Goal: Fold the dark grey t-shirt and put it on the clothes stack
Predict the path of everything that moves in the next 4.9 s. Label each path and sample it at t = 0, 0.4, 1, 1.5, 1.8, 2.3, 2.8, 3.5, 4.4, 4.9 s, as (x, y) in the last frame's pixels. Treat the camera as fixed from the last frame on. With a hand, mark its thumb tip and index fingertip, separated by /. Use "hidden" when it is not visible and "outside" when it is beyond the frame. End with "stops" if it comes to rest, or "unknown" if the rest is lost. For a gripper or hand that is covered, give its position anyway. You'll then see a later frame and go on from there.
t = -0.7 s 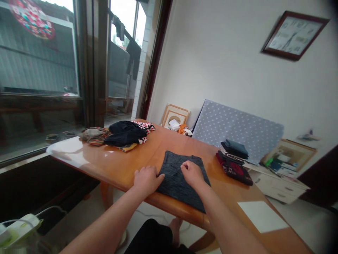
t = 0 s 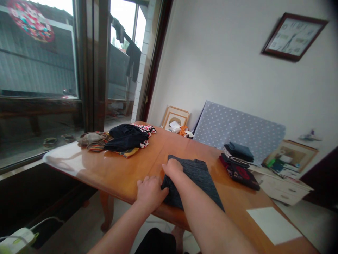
dark grey t-shirt: (191, 182) (193, 182) (200, 184) (203, 185) (205, 184) (206, 186) (209, 186) stops
left hand: (166, 188)/(161, 188) (166, 188)/(165, 187) (202, 188)/(208, 185) (218, 209)/(224, 205) (222, 202)/(229, 201) (241, 219)/(235, 204) (215, 199)/(218, 198) (206, 201)/(213, 200) (218, 218)/(216, 202) (206, 208)/(210, 204)
right hand: (163, 165)/(168, 165) (167, 165)/(168, 164) (195, 161)/(196, 163) (206, 169)/(208, 172) (207, 166)/(205, 165) (211, 173)/(209, 170) (214, 174)/(213, 172) (221, 205)/(218, 190) (225, 201)/(223, 190) (227, 202)/(224, 195)

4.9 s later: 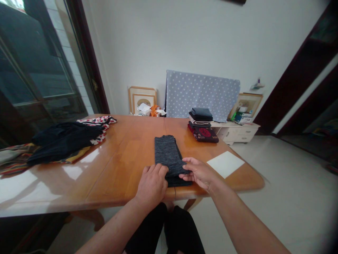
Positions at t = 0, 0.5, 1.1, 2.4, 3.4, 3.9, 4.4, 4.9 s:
left hand: (163, 181)/(168, 175) (165, 184)/(165, 184) (168, 161)/(167, 163) (170, 150)/(172, 147) (171, 155)/(172, 148) (165, 146)/(168, 145) (174, 158)/(172, 148) (174, 166)/(172, 148)
right hand: (183, 167)/(183, 161) (183, 173)/(184, 166) (183, 168)/(179, 163) (176, 142)/(174, 142) (175, 150)/(178, 153) (179, 149)/(181, 152) (179, 158)/(183, 156) (180, 157)/(182, 155)

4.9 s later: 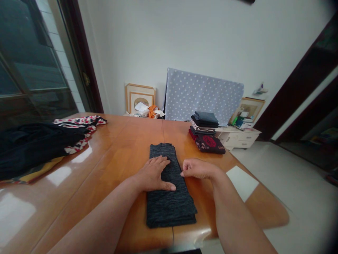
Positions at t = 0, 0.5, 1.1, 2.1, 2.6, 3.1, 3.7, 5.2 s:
right hand: (181, 176)/(184, 172) (177, 159)/(173, 156) (171, 157)/(172, 151) (178, 154)/(178, 148) (174, 167)/(171, 161) (186, 204)/(183, 182) (163, 251)/(156, 213) (179, 192)/(179, 177)

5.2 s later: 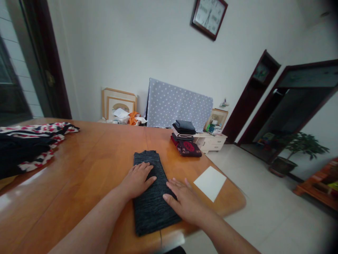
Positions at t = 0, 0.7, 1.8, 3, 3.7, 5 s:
left hand: (155, 178)/(154, 168) (155, 178)/(154, 168) (155, 176)/(154, 177) (143, 220)/(147, 221) (162, 224)/(162, 194) (149, 224)/(155, 219)
right hand: (166, 196)/(165, 182) (170, 191)/(168, 178) (181, 224)/(173, 215) (172, 220)/(164, 209) (172, 203)/(169, 202) (183, 212)/(174, 209)

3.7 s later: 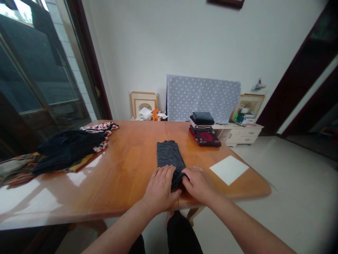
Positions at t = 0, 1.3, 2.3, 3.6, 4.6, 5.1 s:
dark grey t-shirt: (170, 163) (172, 165) (169, 156) (172, 155) (168, 158) (168, 158)
left hand: (178, 190)/(177, 170) (166, 183)/(171, 182) unknown
right hand: (186, 177)/(183, 177) (193, 183)/(186, 181) (173, 145)/(173, 145) (178, 141)/(178, 140) (166, 150)/(166, 147) (166, 152)/(166, 147)

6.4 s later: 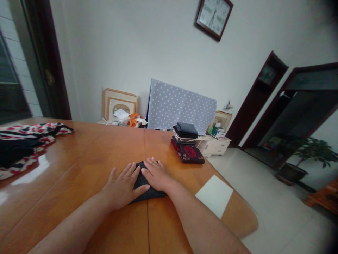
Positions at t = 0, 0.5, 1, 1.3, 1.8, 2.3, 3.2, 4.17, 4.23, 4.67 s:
left hand: (148, 186)/(141, 168) (149, 186)/(141, 168) (148, 186)/(141, 169) (133, 167)/(131, 165) (131, 170)/(126, 173) (129, 165)/(127, 164) (144, 177)/(142, 166) unknown
right hand: (143, 169)/(144, 161) (155, 160)/(152, 158) (154, 166)/(152, 161) (157, 162)/(157, 161) (155, 165)/(156, 166) (157, 160)/(158, 160) (144, 171)/(144, 163) (142, 171)/(144, 162) (144, 169)/(145, 161) (184, 149)/(187, 147)

